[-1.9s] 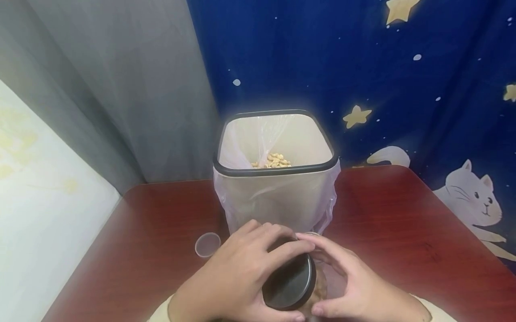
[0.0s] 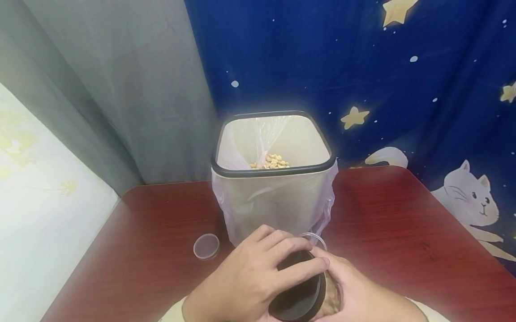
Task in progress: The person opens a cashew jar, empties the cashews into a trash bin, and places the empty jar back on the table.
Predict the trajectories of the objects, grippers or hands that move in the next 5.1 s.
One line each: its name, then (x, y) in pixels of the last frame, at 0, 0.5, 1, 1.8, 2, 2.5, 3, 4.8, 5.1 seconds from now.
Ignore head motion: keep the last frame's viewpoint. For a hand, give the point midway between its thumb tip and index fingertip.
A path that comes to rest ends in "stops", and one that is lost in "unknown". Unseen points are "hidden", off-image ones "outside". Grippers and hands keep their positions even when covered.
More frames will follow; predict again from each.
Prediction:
clear plastic cashew jar: (321, 293) (321, 294) (320, 292) (319, 292) (319, 292) (319, 292) (330, 302) (325, 306) (325, 305)
black round jar lid: (296, 286) (298, 286) (297, 285) (295, 284) (295, 284) (296, 284) (303, 294) (301, 298) (301, 298)

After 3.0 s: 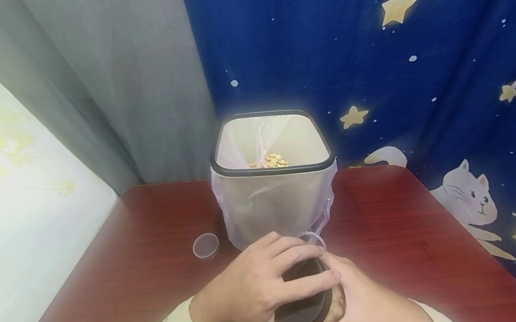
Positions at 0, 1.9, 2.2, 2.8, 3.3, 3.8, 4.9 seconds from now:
left hand: (322, 292) (318, 295) (317, 292) (317, 289) (321, 297) (321, 291) (323, 303)

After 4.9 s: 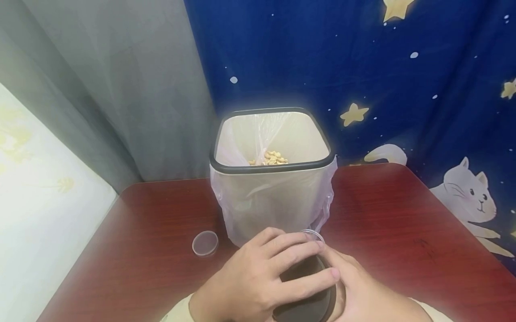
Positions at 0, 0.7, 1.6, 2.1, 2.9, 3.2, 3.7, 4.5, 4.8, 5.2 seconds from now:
clear plastic cashew jar: (330, 297) (334, 306) (327, 303) (325, 297) (333, 304) (332, 303) (330, 301) (327, 297) (324, 289) (324, 287)
black round jar lid: (303, 290) (307, 302) (300, 296) (299, 290) (306, 298) (305, 297) (303, 295) (302, 291) (301, 282) (302, 280)
left hand: (323, 302) (322, 296) (318, 294) (322, 300) (322, 294) (319, 292) (319, 291) (323, 299) (323, 291) (324, 286)

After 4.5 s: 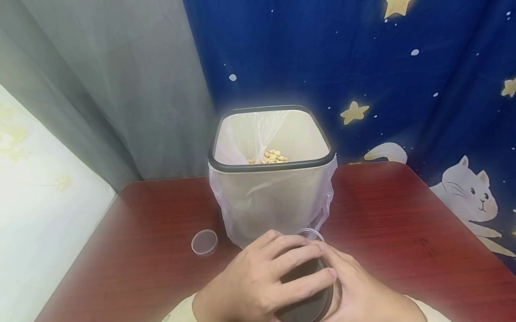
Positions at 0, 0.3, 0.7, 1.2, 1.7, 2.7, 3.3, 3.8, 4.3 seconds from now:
clear plastic cashew jar: (327, 298) (324, 289) (325, 287) (328, 294) (328, 297) (322, 290) (327, 295) (330, 302) (329, 300)
black round jar lid: (302, 292) (301, 283) (301, 280) (303, 288) (302, 293) (298, 282) (302, 292) stops
left hand: (323, 300) (323, 292) (324, 287) (323, 305) (322, 302) (320, 293) (322, 299) stops

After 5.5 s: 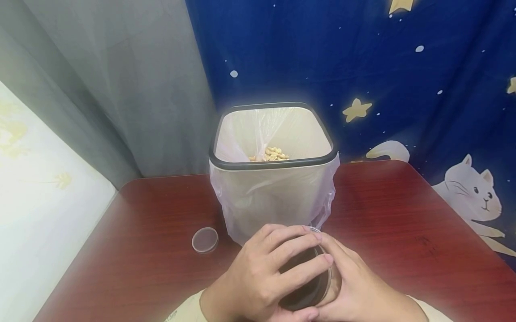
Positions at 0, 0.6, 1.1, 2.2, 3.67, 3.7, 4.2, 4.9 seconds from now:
clear plastic cashew jar: (324, 284) (323, 283) (320, 279) (314, 270) (313, 264) stops
black round jar lid: (300, 279) (297, 277) (293, 270) (281, 258) (257, 258) (258, 258) (255, 259) (257, 264)
left hand: (321, 286) (317, 286) (313, 284) (288, 264) (264, 255) (264, 255) (263, 256) (265, 266)
right hand: (297, 272) (296, 272) (296, 272) (299, 268) (304, 265) stops

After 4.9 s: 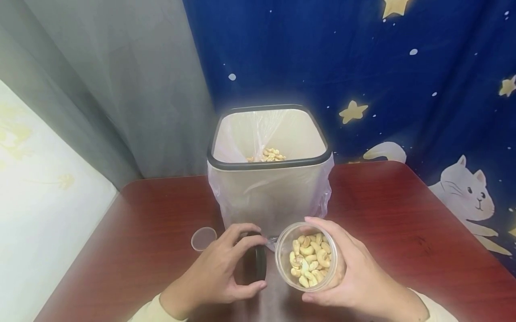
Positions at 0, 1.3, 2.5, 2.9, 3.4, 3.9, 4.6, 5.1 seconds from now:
black round jar lid: (254, 261) (255, 268) (254, 273) stops
left hand: (262, 263) (260, 270) (256, 277) (259, 277) (262, 281) (262, 253) (240, 204) (229, 163)

